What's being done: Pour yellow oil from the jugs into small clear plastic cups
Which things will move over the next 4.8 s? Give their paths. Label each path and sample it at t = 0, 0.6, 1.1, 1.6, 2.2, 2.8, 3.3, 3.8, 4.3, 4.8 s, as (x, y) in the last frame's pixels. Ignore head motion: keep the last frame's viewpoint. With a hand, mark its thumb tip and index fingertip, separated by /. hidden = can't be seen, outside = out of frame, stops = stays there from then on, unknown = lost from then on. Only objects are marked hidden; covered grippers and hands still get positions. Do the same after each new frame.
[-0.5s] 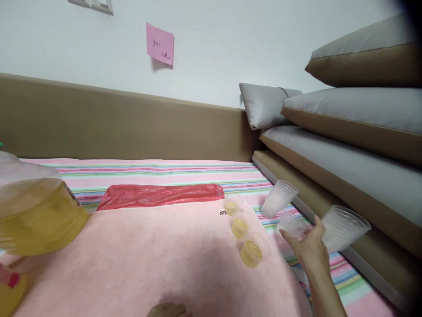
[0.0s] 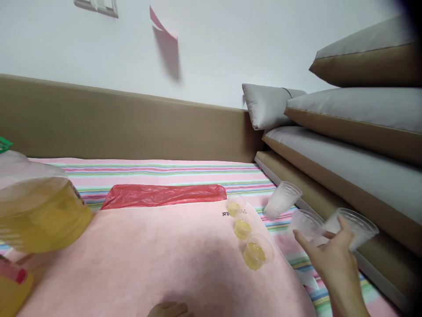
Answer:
small clear plastic cup: (307, 227) (216, 249) (193, 263) (187, 266) (188, 266) (191, 268) (193, 267) (215, 248) (229, 205) (216, 204)
small clear plastic cup: (303, 230) (210, 252) (190, 266) (185, 269) (182, 272) (183, 274) (185, 273) (184, 268) (173, 256) (172, 255)
right hand: (294, 226)/(342, 217) (214, 259)/(243, 212) (190, 280)/(212, 227) (184, 287)/(206, 231) (191, 283)/(223, 220) (190, 286)/(217, 221) (189, 283)/(220, 221) (224, 255)/(254, 207) (227, 204)/(247, 173) (212, 204)/(213, 179)

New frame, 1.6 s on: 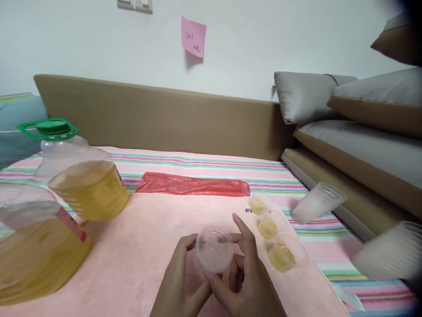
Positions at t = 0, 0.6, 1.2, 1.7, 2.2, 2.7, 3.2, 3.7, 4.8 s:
small clear plastic cup: (214, 250) (216, 251) (219, 253) (221, 253) (245, 238) (257, 199) (240, 197) stops
small clear plastic cup: (212, 253) (210, 255) (211, 257) (213, 256) (210, 252) (199, 239) (199, 238) (200, 238) (202, 241)
left hand: (215, 269)/(203, 240) (212, 269)/(204, 243) (213, 269)/(207, 244) (214, 267)/(208, 245) (213, 261)/(206, 242) (202, 247)/(194, 229) (202, 247)/(194, 228) (203, 249)/(195, 229) (206, 250)/(196, 231)
right hand: (213, 269)/(233, 221) (221, 266)/(253, 213) (220, 269)/(246, 213) (219, 266)/(248, 213) (257, 246)/(290, 203) (256, 197)/(280, 167) (236, 197)/(237, 172) (239, 199)/(239, 175) (239, 201)/(242, 173)

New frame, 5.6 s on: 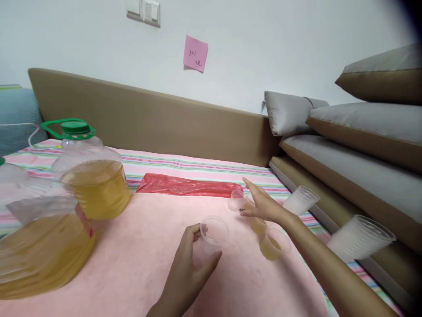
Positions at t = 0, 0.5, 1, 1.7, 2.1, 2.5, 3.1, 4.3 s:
small clear plastic cup: (237, 200) (236, 201) (250, 248) stops
small clear plastic cup: (210, 239) (203, 230) (198, 225) (200, 226) (204, 232) (206, 237) (210, 238) (236, 213)
left hand: (218, 247)/(206, 229) (208, 237)/(197, 223) (205, 233)/(193, 220) (206, 235)/(195, 221) (211, 246)/(198, 222) (212, 250)/(198, 224) (213, 251)/(202, 224) (198, 232)/(191, 228)
right hand: (242, 212)/(244, 178) (242, 208)/(239, 176) (263, 262)/(245, 210) (258, 269)/(244, 209) (231, 263)/(240, 197) (210, 263)/(224, 201) (213, 269)/(225, 193) (236, 214)/(241, 183)

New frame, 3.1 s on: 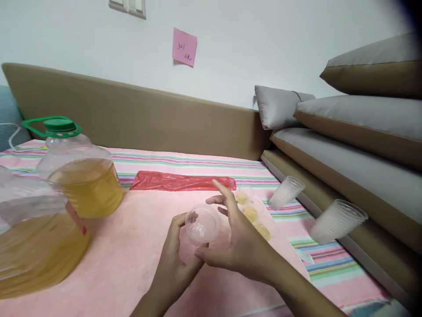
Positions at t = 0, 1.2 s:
small clear plastic cup: (201, 228) (228, 206)
left hand: (204, 240)/(193, 216) (190, 224)/(183, 221)
right hand: (203, 255)/(214, 185) (228, 207)/(232, 177)

